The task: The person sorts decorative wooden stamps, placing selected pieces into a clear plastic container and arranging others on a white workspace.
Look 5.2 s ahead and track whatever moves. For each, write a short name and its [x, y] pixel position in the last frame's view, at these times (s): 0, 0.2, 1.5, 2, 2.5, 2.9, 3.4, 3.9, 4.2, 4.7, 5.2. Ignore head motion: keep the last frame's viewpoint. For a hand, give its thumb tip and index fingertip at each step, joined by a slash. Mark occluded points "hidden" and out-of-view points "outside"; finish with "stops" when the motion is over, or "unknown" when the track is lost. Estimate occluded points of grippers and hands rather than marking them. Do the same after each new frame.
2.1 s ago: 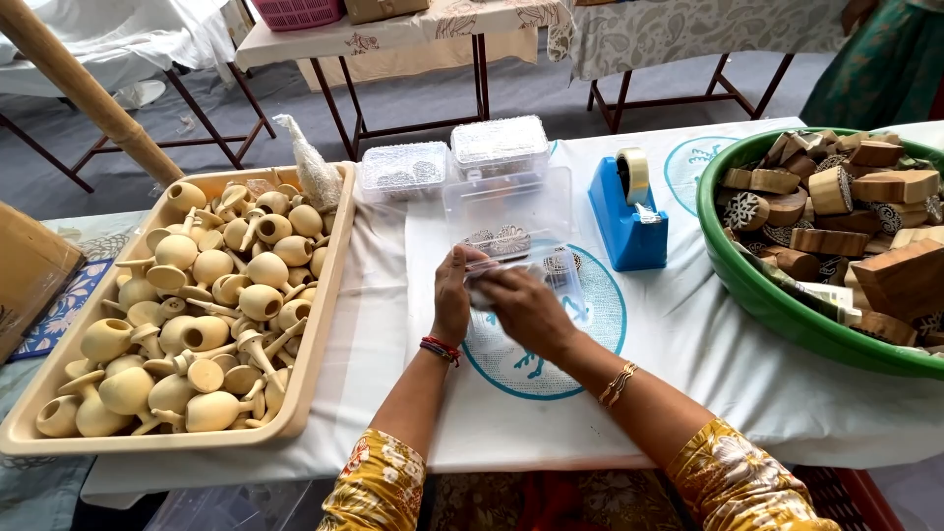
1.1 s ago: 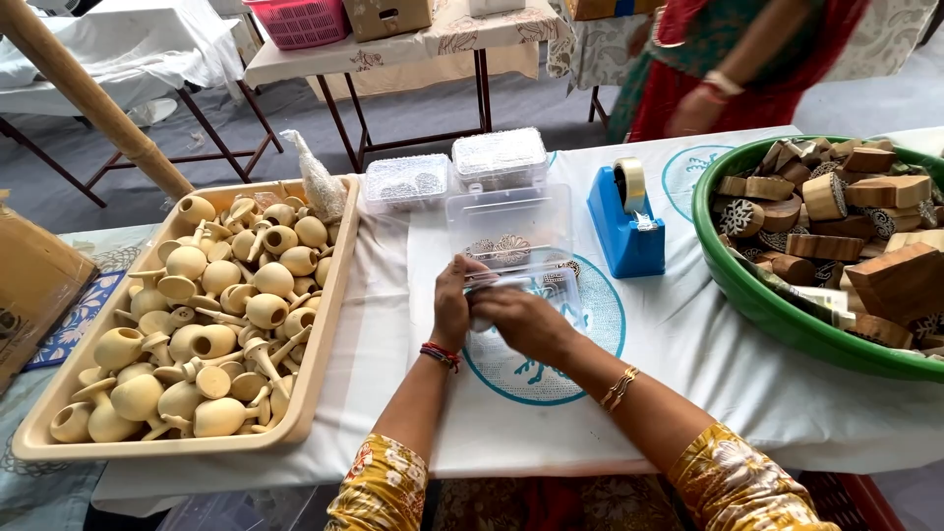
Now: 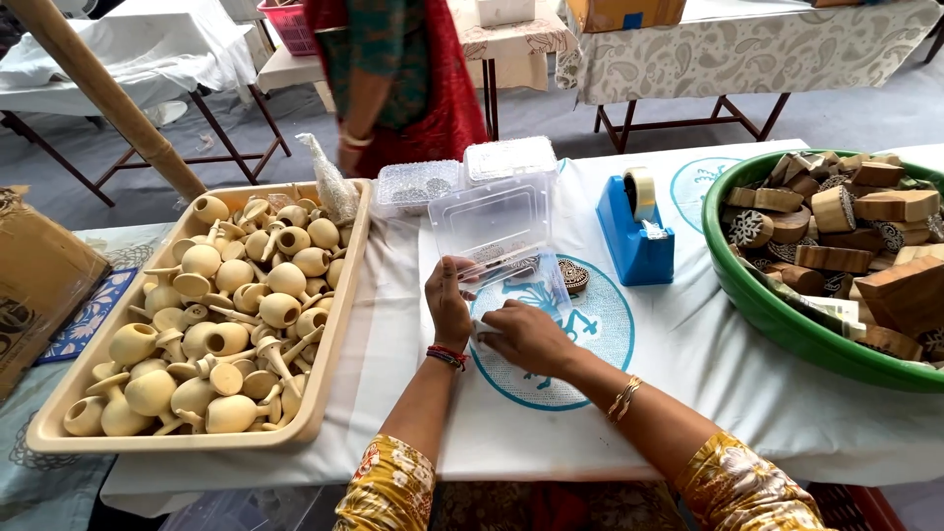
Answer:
clear plastic hinged box: [499, 258] [491, 248] [537, 280] [533, 285] [533, 285] [533, 285] [533, 285] [521, 282] [506, 276] [493, 261] [497, 268]
oval leaf-pattern wooden stamp: [489, 259] [489, 259] [489, 259] [485, 262] [451, 259] [495, 312] [492, 313] [483, 319] [470, 316] stops
round shell-pattern wooden stamp: [518, 264] [518, 264] [518, 264] [518, 264] [518, 264] [518, 264] [518, 264] [518, 264] [518, 264] [563, 242] [501, 307]
small grey wiping cloth: [484, 330] [519, 292] hidden [681, 306] stops
left hand: [444, 258]/[472, 266] [439, 257]/[467, 263] [485, 269]/[498, 258] [478, 289]/[465, 249] [448, 268]/[433, 260] [506, 329]/[482, 323] [518, 332]/[472, 277] [479, 271]/[476, 271] [454, 263]/[463, 265] [438, 259]/[449, 260] [450, 262]/[457, 260]
right hand: [484, 338]/[492, 334] [511, 295]/[512, 285] [623, 264]/[617, 264] [608, 282]/[586, 258] [570, 296]/[569, 241] [573, 293]/[566, 238] [567, 292]/[566, 254] [563, 292]/[564, 257] [557, 279]/[565, 255] [549, 255]/[576, 225] [499, 302]/[528, 295]

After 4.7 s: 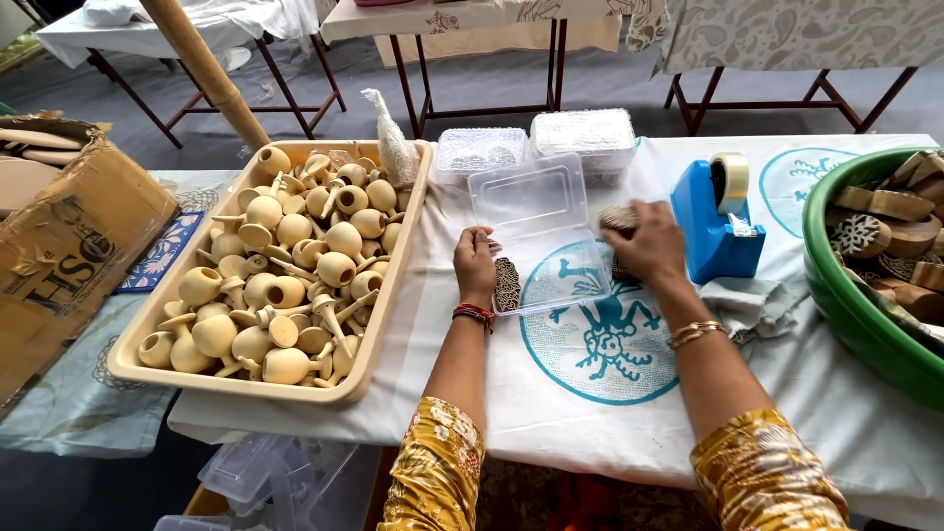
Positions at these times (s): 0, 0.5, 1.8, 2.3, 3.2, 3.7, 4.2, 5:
clear plastic hinged box: [540, 236] [544, 243] [546, 247] [544, 246] [549, 241] [549, 241] [557, 237] [571, 229]
oval leaf-pattern wooden stamp: [506, 285] [512, 287] [512, 287] [512, 287] [512, 287] [514, 279] [517, 266] [528, 244]
round shell-pattern wooden stamp: [618, 221] [545, 284] [546, 282] [546, 282] [546, 282] [546, 282] [551, 267] [558, 256]
heart-shaped wooden stamp: [619, 255] [623, 256] [623, 250] [581, 276] [580, 271] [580, 271] [585, 261] [595, 255]
left hand: [482, 229]/[492, 231] [494, 233]/[500, 232] [530, 245]/[480, 209] [531, 255]/[479, 208] [468, 217]/[489, 204] [536, 293]/[484, 206] [528, 253]/[489, 211] [516, 260]/[515, 256]
right hand: [600, 234]/[632, 204] [542, 279]/[573, 275] [627, 264]/[626, 235] [598, 288]/[582, 264] [589, 309]/[617, 200] [588, 326]/[591, 216] [576, 317]/[586, 220] [592, 253]/[617, 212]

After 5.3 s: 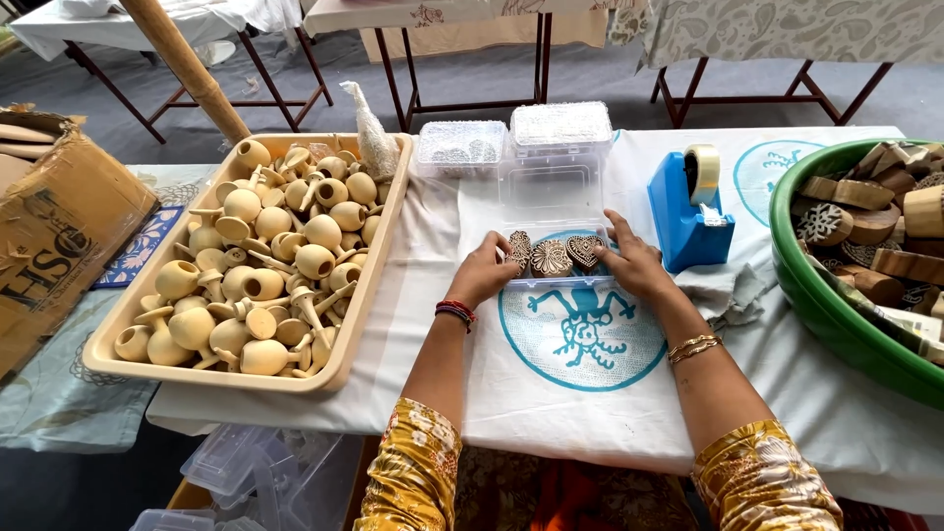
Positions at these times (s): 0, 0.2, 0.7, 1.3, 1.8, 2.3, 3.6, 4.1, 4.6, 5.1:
clear plastic hinged box: [555, 229] [555, 228] [553, 228] [556, 232] [548, 235] [550, 238] [540, 240] [577, 230] [575, 224] [554, 221]
oval leaf-pattern wooden stamp: [518, 251] [514, 250] [511, 252] [514, 260] [511, 263] [514, 266] [533, 269] [457, 235] hidden hidden
round shell-pattern wooden stamp: [552, 258] [547, 257] [547, 257] [547, 266] [544, 273] [551, 276] [546, 285] [485, 245] [486, 266] [483, 265]
heart-shaped wooden stamp: [586, 251] [583, 253] [582, 254] [584, 261] [576, 262] [581, 268] [572, 267] [597, 254] [507, 295] [493, 311]
left hand: [515, 267]/[505, 252] [517, 261]/[507, 232] [516, 258]/[517, 238] [517, 246]/[506, 218] [530, 289]/[514, 240] [544, 295]/[513, 247] [565, 301]/[546, 261] [488, 234]/[464, 210] [488, 233]/[481, 222] [483, 218]/[465, 200]
right hand: [596, 249]/[607, 210] [590, 250]/[602, 212] [586, 251]/[590, 220] [599, 243]/[610, 202] [565, 274]/[573, 245] [577, 290]/[576, 249] [560, 293]/[570, 255] [589, 272]/[607, 242] [514, 324]/[503, 277] [540, 268]/[538, 249]

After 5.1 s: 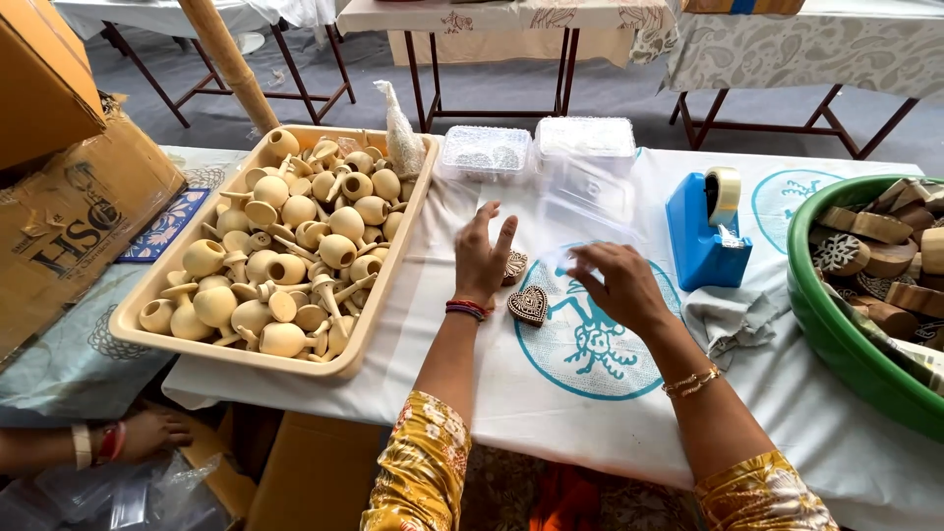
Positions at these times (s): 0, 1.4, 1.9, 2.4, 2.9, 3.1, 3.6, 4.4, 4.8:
clear plastic hinged box: [587, 229] [593, 245] [613, 229] [593, 244] stops
oval leaf-pattern wooden stamp: hidden [476, 281] [476, 281] [476, 281] [476, 281] [487, 302] [486, 249] [600, 272] [596, 276]
round shell-pattern wooden stamp: [512, 267] hidden [511, 260] [561, 265] stops
left hand: [514, 221]/[496, 202] [538, 235]/[552, 219] [521, 277]/[504, 237] [561, 284]/[560, 251] [553, 276]/[556, 256] [519, 311]/[509, 236] [499, 275]/[478, 215] [579, 317]/[549, 242] [574, 315]/[551, 236]
right hand: [569, 274]/[568, 256] [619, 241]/[612, 235] [658, 234]/[665, 201] [626, 257]/[634, 219] [623, 258]/[631, 223] [613, 259]/[627, 228] [519, 339]/[516, 274] [599, 271]/[608, 271] [601, 277]/[605, 287]

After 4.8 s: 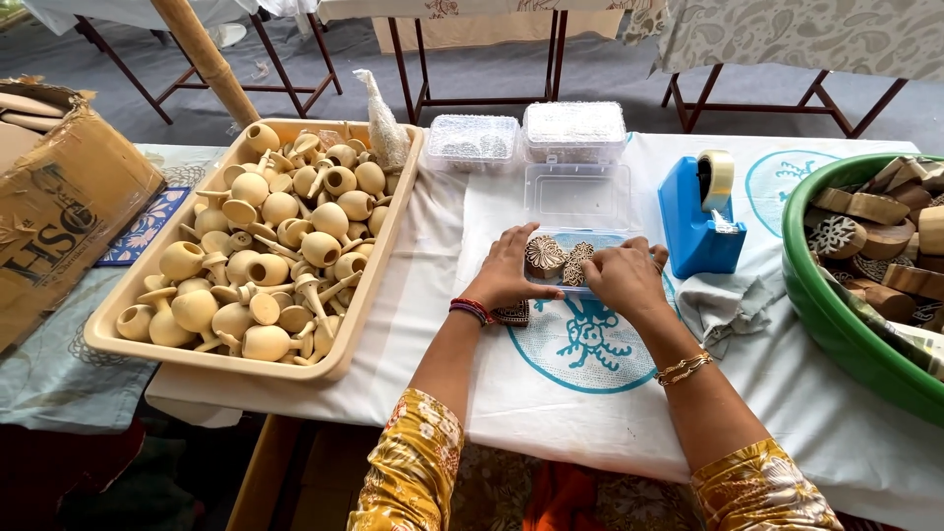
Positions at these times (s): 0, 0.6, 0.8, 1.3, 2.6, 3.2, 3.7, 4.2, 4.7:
heart-shaped wooden stamp: [512, 311] [512, 311] [503, 312] [607, 259] [572, 264] [583, 261] [601, 272] [602, 264] [618, 245]
left hand: [559, 303]/[535, 223] [526, 255]/[521, 222] [519, 255]/[517, 223] [515, 251]/[514, 227] [544, 282]/[536, 239] [543, 283]/[534, 239] [491, 215]/[485, 201] [539, 270]/[514, 234] [550, 255]/[526, 250]
right hand: [586, 263]/[591, 274] [504, 338]/[503, 297] [507, 343]/[494, 301] [589, 287]/[611, 252] [548, 282]/[562, 258] [564, 275]/[567, 249] [665, 200]/[639, 186] [588, 284]/[600, 252] [602, 244]/[620, 232]

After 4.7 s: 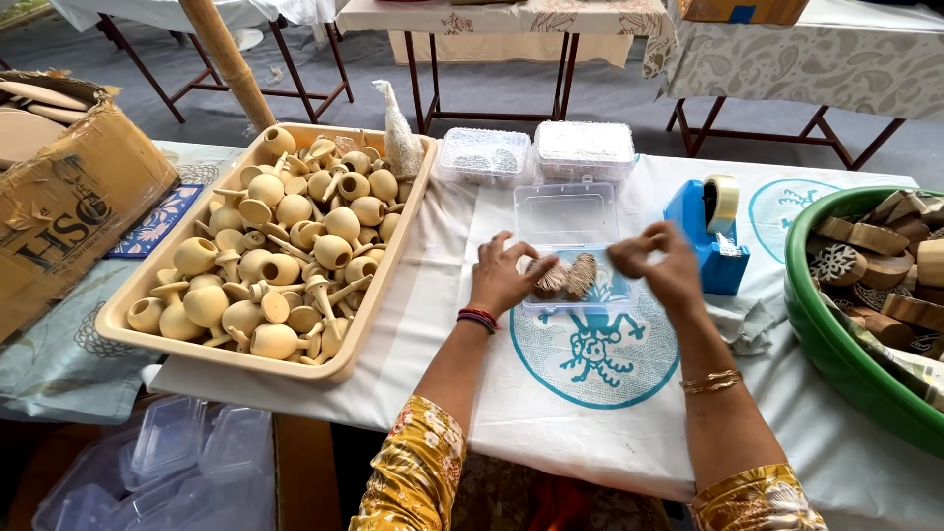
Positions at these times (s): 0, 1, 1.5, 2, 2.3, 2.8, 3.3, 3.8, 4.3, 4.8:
clear plastic hinged box: [569, 248] [569, 248] [569, 248] [569, 248] [569, 248] [569, 248] [586, 248] stops
oval leaf-pattern wooden stamp: [581, 276] [581, 276] [581, 276] [599, 285] [596, 284] [588, 284] [589, 281] [603, 276] [636, 268] hidden
heart-shaped wooden stamp: [627, 258] [655, 278] [653, 299] [636, 311] [644, 310] [629, 316] [633, 306] [628, 281] [626, 278] [600, 277]
left hand: [558, 264]/[534, 260] [538, 247]/[527, 240] [540, 249]/[529, 262] [570, 292]/[548, 262] [569, 302]/[548, 262] [554, 290]/[544, 260] [589, 291]/[587, 263] [587, 291]/[576, 260] [608, 295]/[602, 273] [538, 273]/[526, 247]
right hand: [611, 257]/[628, 246] [646, 241]/[637, 262] [629, 265]/[631, 276] [596, 287]/[615, 286] [607, 283]/[619, 290] [595, 286]/[601, 280] [609, 274]/[608, 263] [612, 244]/[624, 243] [627, 235]/[632, 233] [572, 279]/[590, 255]

